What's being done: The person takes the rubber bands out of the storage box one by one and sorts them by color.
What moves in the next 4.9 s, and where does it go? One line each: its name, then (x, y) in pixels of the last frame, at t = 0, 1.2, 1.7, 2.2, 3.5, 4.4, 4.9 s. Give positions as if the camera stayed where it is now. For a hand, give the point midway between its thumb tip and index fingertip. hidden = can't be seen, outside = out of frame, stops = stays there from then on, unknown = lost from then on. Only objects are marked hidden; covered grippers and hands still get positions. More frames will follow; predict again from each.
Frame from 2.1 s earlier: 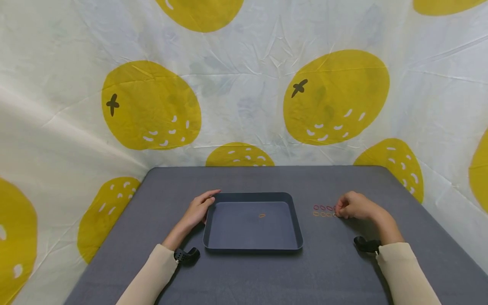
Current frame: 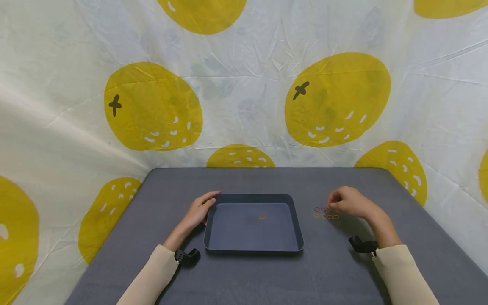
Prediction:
right hand: (333, 209) (285, 201) (275, 204) (272, 210) (270, 217) (271, 215) (274, 210)

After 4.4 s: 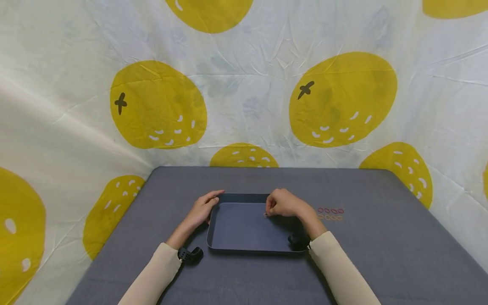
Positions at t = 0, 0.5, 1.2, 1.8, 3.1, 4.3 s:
yellow rubber band: (267, 215) (269, 210) (271, 208) (273, 206) (318, 205) (348, 214)
right hand: (274, 215) (277, 210) (278, 208) (280, 206) (326, 207) (356, 217)

